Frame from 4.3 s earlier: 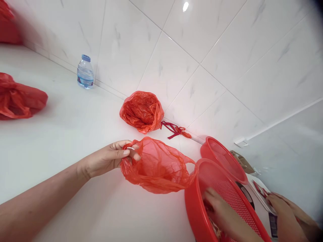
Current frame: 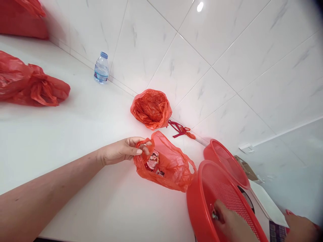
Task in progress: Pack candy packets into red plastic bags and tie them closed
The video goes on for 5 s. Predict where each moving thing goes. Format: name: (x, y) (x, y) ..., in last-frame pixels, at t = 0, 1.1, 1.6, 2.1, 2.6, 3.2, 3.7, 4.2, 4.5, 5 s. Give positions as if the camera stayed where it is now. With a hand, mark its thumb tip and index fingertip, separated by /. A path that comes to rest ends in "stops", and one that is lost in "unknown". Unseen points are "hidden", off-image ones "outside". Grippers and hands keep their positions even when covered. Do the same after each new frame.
red plastic bag: (164, 163) (164, 165) (165, 160) (175, 155) (165, 154) (175, 157) (162, 165) (157, 166) (164, 149) (152, 148)
left hand: (143, 152)/(150, 145) (143, 153)/(151, 146) (147, 143)/(152, 133) (174, 117)/(174, 102) (140, 151)/(131, 131) (159, 129)/(153, 127) (152, 141)/(150, 139) (153, 160)/(151, 141) (154, 132)/(153, 130) (141, 132)/(144, 134)

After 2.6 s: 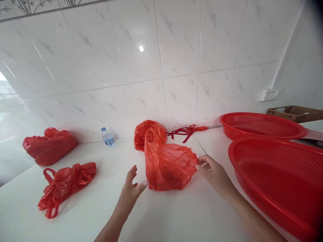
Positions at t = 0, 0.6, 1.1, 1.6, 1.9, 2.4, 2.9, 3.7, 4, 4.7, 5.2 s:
red plastic bag: (168, 166) (166, 164) (168, 176) (164, 180) (162, 162) (163, 167) (160, 173) (158, 179) (162, 178) stops
left hand: (146, 176)/(136, 165) (143, 153)/(144, 153) (145, 164)/(149, 162) (152, 178)/(153, 163) (147, 156)/(150, 154) (148, 160)/(153, 160) (152, 163)/(155, 164) (157, 170)/(152, 174) (158, 165)/(158, 162) (155, 165)/(155, 172) (153, 163)/(153, 169)
right hand: (198, 165)/(197, 162) (211, 151)/(218, 162) (214, 161)/(210, 147) (174, 173)/(174, 159) (184, 147)/(181, 143) (179, 150)/(176, 151) (171, 156)/(169, 160) (153, 175)/(152, 161) (164, 158)/(166, 169) (166, 156)/(170, 168) (167, 157)/(162, 165)

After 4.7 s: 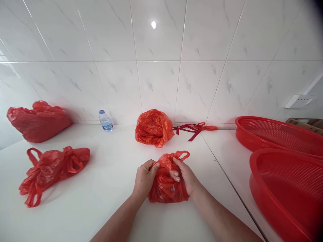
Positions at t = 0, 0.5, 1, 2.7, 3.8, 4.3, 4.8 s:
red plastic bag: (168, 180) (166, 180) (168, 182) (173, 165) (173, 167) (172, 169) (136, 176)
left hand: (159, 164)/(158, 173) (157, 161)/(155, 167) (161, 165)/(159, 172) (151, 160)/(149, 163) (157, 161)/(155, 174) (152, 162)/(147, 153) (129, 179)/(131, 170)
right hand: (173, 157)/(177, 172) (175, 159)/(169, 167) (172, 168)/(170, 164) (198, 152)/(200, 151) unknown

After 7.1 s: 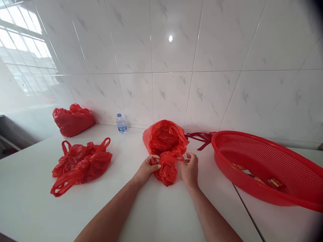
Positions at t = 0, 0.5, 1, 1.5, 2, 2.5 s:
red plastic bag: (167, 168) (174, 179) (179, 169) (180, 174) (175, 180) (176, 174)
left hand: (161, 165)/(158, 160) (172, 181)/(171, 172) (155, 158)/(154, 161) (156, 162)/(151, 162) (155, 158)/(154, 159) (153, 160)/(152, 155)
right hand: (181, 156)/(184, 153) (173, 179)/(175, 168) (205, 170)/(208, 170) (213, 168)/(212, 174) (185, 179)/(183, 169) (191, 182)/(191, 165)

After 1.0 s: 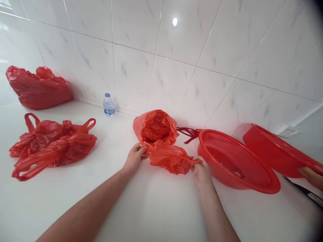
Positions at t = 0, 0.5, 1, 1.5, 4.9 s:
red plastic bag: (169, 158) (171, 163) (164, 168) (164, 162) (163, 185)
right hand: (192, 160)/(194, 161) (201, 160)/(199, 164) (174, 167)/(172, 159) (177, 170)/(179, 155) (180, 209)/(168, 182)

